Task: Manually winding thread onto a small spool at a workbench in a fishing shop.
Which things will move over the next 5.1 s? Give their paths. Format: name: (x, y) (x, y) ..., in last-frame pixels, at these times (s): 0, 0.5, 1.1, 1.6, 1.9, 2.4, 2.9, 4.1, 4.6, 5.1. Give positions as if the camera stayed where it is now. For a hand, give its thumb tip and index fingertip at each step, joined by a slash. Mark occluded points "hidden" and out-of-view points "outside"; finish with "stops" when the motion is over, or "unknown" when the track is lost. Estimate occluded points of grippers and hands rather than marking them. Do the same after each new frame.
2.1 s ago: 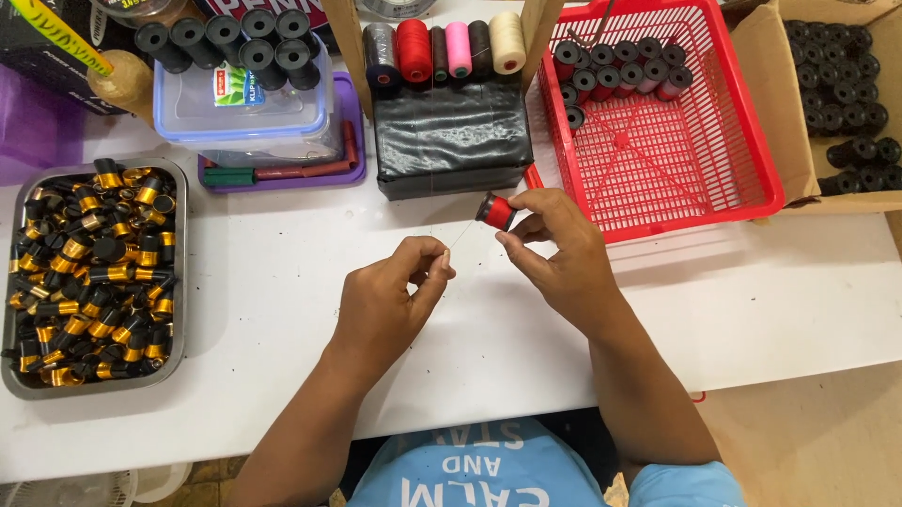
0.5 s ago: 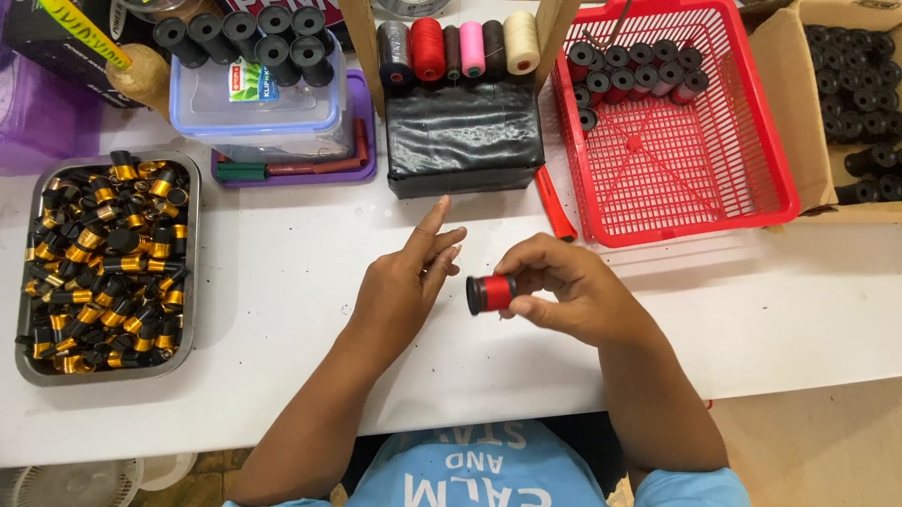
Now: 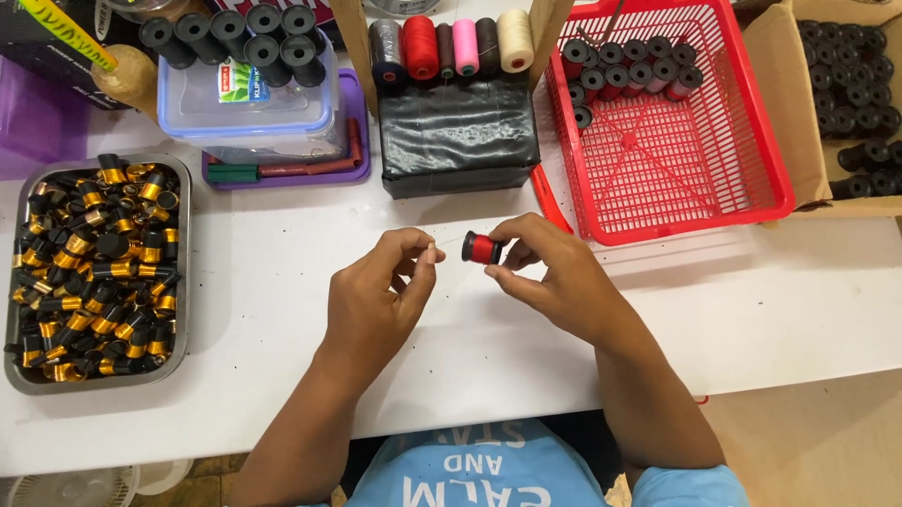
small black spool with red thread: (482, 249) (501, 220) (503, 227) (499, 242) (492, 267) (478, 253) (496, 221) (500, 231) (499, 251) (478, 316)
left hand: (431, 254)/(432, 249) (448, 265)/(451, 259) (458, 266)/(458, 233) (455, 267)/(454, 219) (452, 265)/(451, 218) (431, 255)/(433, 245) (446, 266)/(448, 261) (456, 269)/(454, 230) (452, 268)/(453, 223) (438, 249)/(434, 216)
right hand: (491, 273)/(489, 237) (509, 245)/(515, 215) (512, 250)/(520, 215) (513, 260)/(512, 228) (511, 282)/(505, 249) (488, 277)/(484, 239) (503, 247)/(511, 217) (512, 251)/(515, 220) (517, 265)/(511, 235) (491, 325)/(480, 298)

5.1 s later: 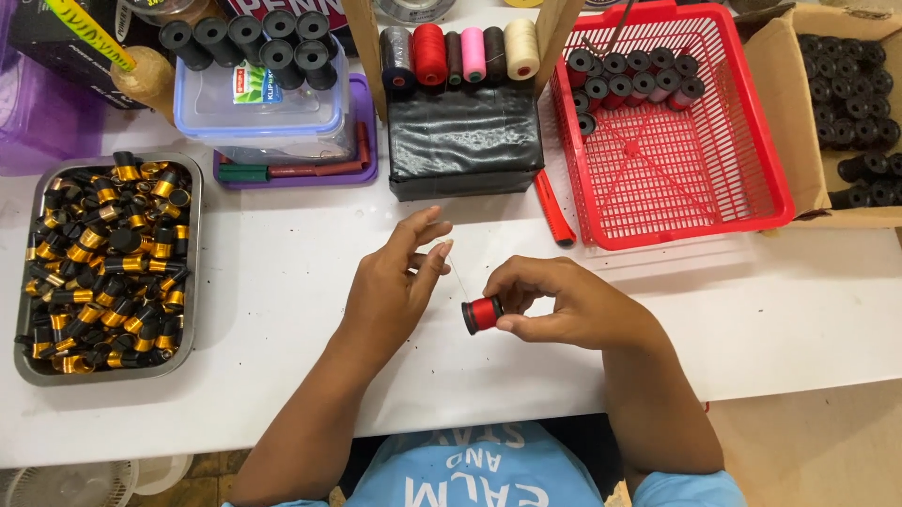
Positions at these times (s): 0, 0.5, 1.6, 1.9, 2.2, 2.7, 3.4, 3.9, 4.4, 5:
small black spool with red thread: (482, 314) (500, 231) (507, 221) (507, 225) (506, 226) (506, 235) (481, 288) (509, 218) (514, 217) (504, 237)
left hand: (444, 247)/(441, 216) (450, 262)/(454, 259) (462, 267)/(466, 261) (465, 265)/(465, 243) (464, 266)/(464, 236) (468, 263)/(468, 227) (441, 250)/(444, 230) (455, 262)/(459, 260) (460, 263)/(464, 257) (459, 264)/(462, 229)
right hand: (495, 323)/(485, 297) (507, 254)/(508, 223) (512, 245)/(522, 214) (512, 248)/(524, 214) (514, 250)/(524, 216) (513, 250)/(514, 223) (491, 306)/(484, 274) (513, 242)/(524, 213) (517, 238)/(531, 209) (515, 250)/(515, 226)

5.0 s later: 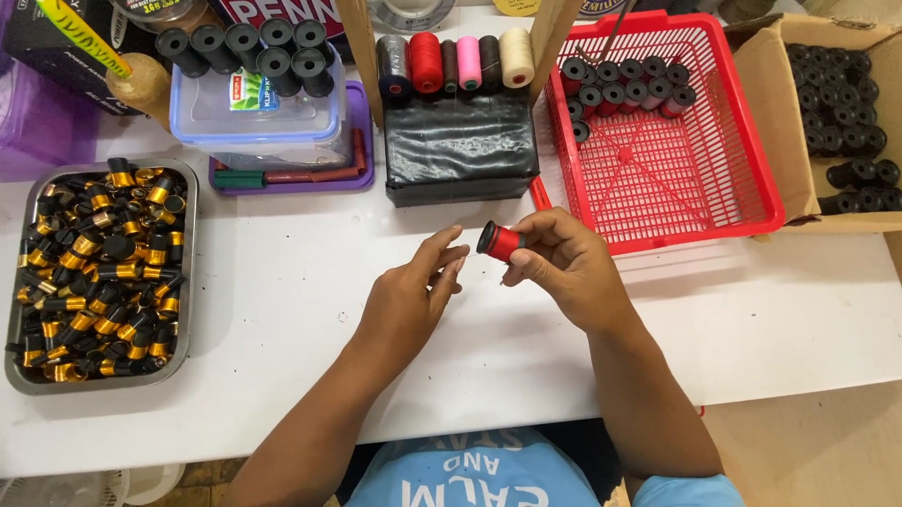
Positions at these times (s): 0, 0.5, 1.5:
small black spool with red thread: (500, 242) (484, 317) (510, 227)
left hand: (455, 269)/(458, 234) (447, 256)/(444, 221) (460, 274)/(460, 269)
right hand: (511, 256)/(511, 232) (495, 325)/(490, 300) (512, 251)/(526, 223)

